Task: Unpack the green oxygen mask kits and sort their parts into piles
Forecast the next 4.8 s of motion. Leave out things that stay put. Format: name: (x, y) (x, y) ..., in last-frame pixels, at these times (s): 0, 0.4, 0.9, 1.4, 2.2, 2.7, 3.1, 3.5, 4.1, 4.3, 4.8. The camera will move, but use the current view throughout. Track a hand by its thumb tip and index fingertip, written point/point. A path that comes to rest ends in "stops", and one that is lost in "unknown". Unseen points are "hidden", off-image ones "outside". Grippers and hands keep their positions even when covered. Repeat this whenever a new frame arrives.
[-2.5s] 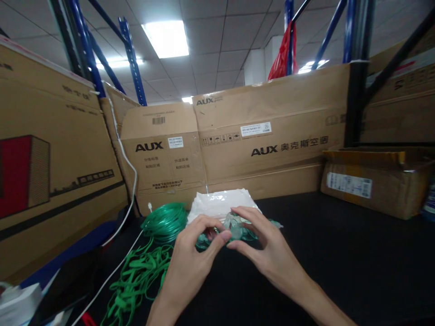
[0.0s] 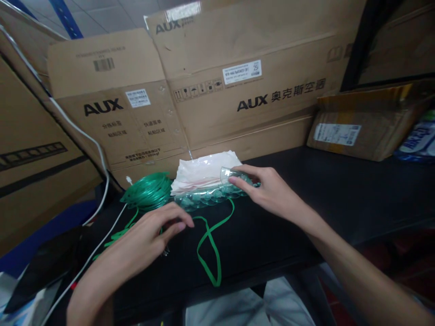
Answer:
clear green oxygen mask: (236, 179) (228, 201) (224, 205) (221, 197) (223, 193) (222, 190) (223, 184) stops
green elastic strap: (209, 244) (208, 244) (209, 243) (205, 236) (204, 240) stops
left hand: (188, 221)/(192, 224) (191, 218)/(195, 214) (195, 201)/(196, 205) (201, 195)/(199, 183) (208, 195)/(216, 197) (211, 195)/(219, 199) (210, 194)/(218, 196) (213, 195)/(220, 192) (210, 196)/(216, 188) stops
right hand: (230, 179)/(226, 173) (221, 199)/(220, 205) (216, 204)/(216, 210) (215, 193)/(209, 197) (216, 187)/(207, 192) (216, 185)/(209, 190) (218, 183)/(214, 183) (219, 184)/(218, 178) stops

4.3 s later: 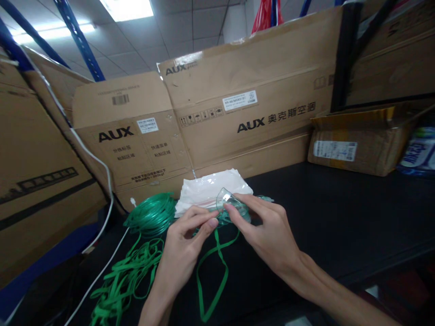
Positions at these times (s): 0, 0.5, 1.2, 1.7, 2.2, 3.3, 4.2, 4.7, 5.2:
clear green oxygen mask: (231, 205) (231, 205) (231, 206) (230, 208) (233, 224) (225, 211) (233, 219) (238, 232) (237, 235)
green elastic strap: (213, 269) (215, 271) (217, 271) (216, 271) (221, 279) (211, 268) (218, 264) (223, 270) (234, 278)
left hand: (218, 221)/(223, 211) (220, 220)/(224, 212) (219, 222)/(217, 213) (221, 222)/(219, 214) (225, 226)/(224, 207) (217, 224)/(221, 209) (225, 223)/(224, 205) (212, 215)/(217, 220) (221, 222)/(227, 232)
right hand: (227, 206)/(226, 200) (228, 207)/(226, 202) (230, 208)/(227, 205) (227, 210)/(223, 208) (224, 200)/(214, 217) (236, 208)/(227, 214) (226, 218)/(215, 208) (236, 246)/(236, 233) (237, 261)/(230, 238)

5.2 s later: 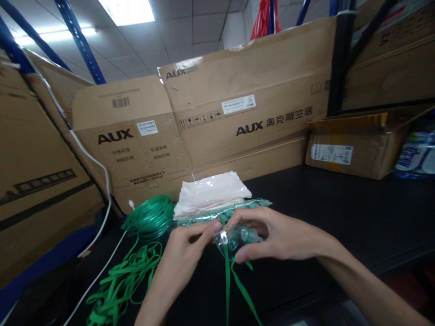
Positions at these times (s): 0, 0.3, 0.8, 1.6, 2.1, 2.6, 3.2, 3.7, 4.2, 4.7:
clear green oxygen mask: (236, 238) (229, 249) (227, 204) (219, 217) (223, 223) (222, 229) (226, 234) (228, 237) (226, 231) (218, 223)
green elastic strap: (232, 283) (224, 288) (229, 273) (226, 274) (229, 280) (228, 283) (210, 286) (212, 282) (213, 274) (209, 269)
left hand: (220, 225)/(226, 235) (218, 223)/(222, 219) (203, 213)/(208, 207) (206, 219)/(207, 218) (205, 222)/(208, 223) (204, 223)/(207, 218) (213, 228)/(214, 221) (217, 230)/(218, 222) (220, 229)/(221, 220) (211, 224)/(209, 217)
right hand: (235, 265)/(228, 241) (231, 279)/(217, 249) (231, 211)/(221, 196) (222, 224)/(217, 208) (225, 230)/(216, 214) (226, 239)/(216, 219) (229, 225)/(215, 217) (220, 231)/(218, 231) (220, 222)/(218, 225) (231, 209)/(231, 215)

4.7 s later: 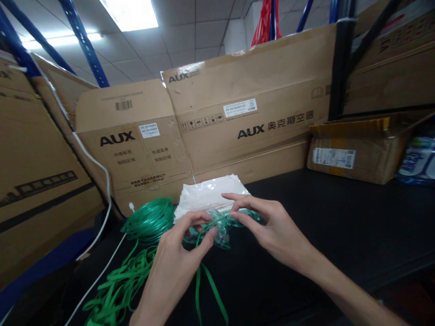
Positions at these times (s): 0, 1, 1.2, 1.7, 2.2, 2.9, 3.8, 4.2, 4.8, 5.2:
clear green oxygen mask: (219, 227) (222, 220) (224, 219) (222, 219) (223, 219) (240, 209) (240, 212) (241, 206) (305, 166) (332, 232)
green elastic strap: (209, 276) (208, 259) (210, 264) (208, 269) (215, 280) (236, 253) (238, 256) (237, 255) (297, 214) (360, 290)
coiled green oxygen tube: hidden hidden hidden hidden hidden (152, 217) (116, 178) (95, 156) (198, 177) (234, 279)
left hand: (212, 229)/(211, 221) (215, 230)/(217, 222) (218, 233)/(219, 225) (212, 235)/(212, 229) (215, 232)/(218, 228) (166, 199)/(160, 198) unknown
right hand: (233, 213)/(233, 220) (214, 238)/(212, 209) (216, 241)/(217, 212) (216, 234)/(219, 214) (213, 232)/(211, 209) (228, 214)/(226, 197) (228, 218)/(225, 199) (232, 210)/(231, 197) (294, 164)/(288, 164) (313, 254)/(321, 250)

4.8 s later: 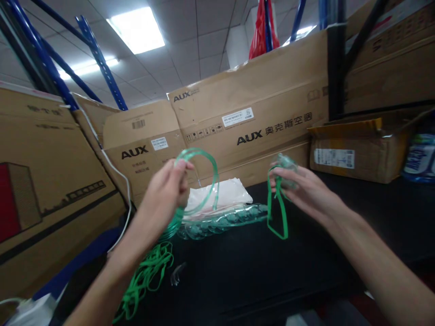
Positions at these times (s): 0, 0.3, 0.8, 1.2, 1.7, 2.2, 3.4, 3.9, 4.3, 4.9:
clear green oxygen mask: (283, 172) (309, 228) (274, 256) (272, 272) (251, 276) (257, 267) (243, 223) (245, 232) (244, 236) (240, 232)
green elastic strap: (277, 213) (328, 275) (321, 286) (312, 297) (295, 309) (292, 310) (265, 273) (266, 278) (268, 283) (262, 282)
coiled green oxygen tube: (194, 186) (230, 268) (232, 277) (235, 269) (236, 261) (235, 267) (230, 267) (229, 268) (227, 270) (225, 269)
left hand: (195, 181)/(204, 190) (252, 298)/(256, 296) (226, 246)/(228, 247) (225, 247)/(222, 254) (224, 255)/(232, 257) (230, 258)/(233, 260) (227, 241)/(232, 241) (226, 237)/(231, 236) (229, 239)/(229, 238) (226, 235)/(228, 233)
right hand: (273, 172)/(271, 170) (292, 247)/(301, 244) (272, 253)/(267, 265) (270, 262)/(264, 278) (256, 266)/(241, 275) (254, 269)/(247, 272) (233, 228)/(234, 224) (237, 246)/(238, 240) (233, 249)/(239, 247) (232, 233)/(241, 243)

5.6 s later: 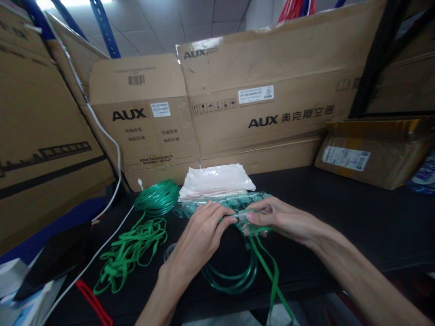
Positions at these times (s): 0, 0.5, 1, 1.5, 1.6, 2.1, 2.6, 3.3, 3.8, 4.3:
clear green oxygen mask: (251, 221) (249, 219) (250, 221) (245, 217) (245, 220) (248, 218) (241, 216) (253, 261) (279, 283) (294, 275)
green elastic strap: (271, 273) (269, 272) (269, 276) (262, 256) (265, 262) (258, 273) (259, 253) (250, 237) (264, 248) (282, 251)
coiled green oxygen tube: (228, 257) (228, 256) (227, 257) (226, 257) (226, 258) (225, 261) (225, 260) (226, 262) (242, 289) (256, 280)
left hand: (232, 219)/(235, 219) (229, 217)/(232, 215) (228, 218)/(234, 218) (224, 215)/(230, 220) (224, 214)/(230, 218) (224, 213)/(230, 215) (221, 214)/(227, 217) (207, 236)/(208, 229) (219, 257)/(215, 251) (227, 246)/(232, 236)
right hand: (243, 219)/(244, 231) (238, 221)/(245, 230) (239, 223)/(241, 229) (234, 224)/(235, 222) (234, 223)/(237, 227) (240, 212)/(242, 230) (231, 223)/(229, 220) (275, 264)/(261, 239) unknown

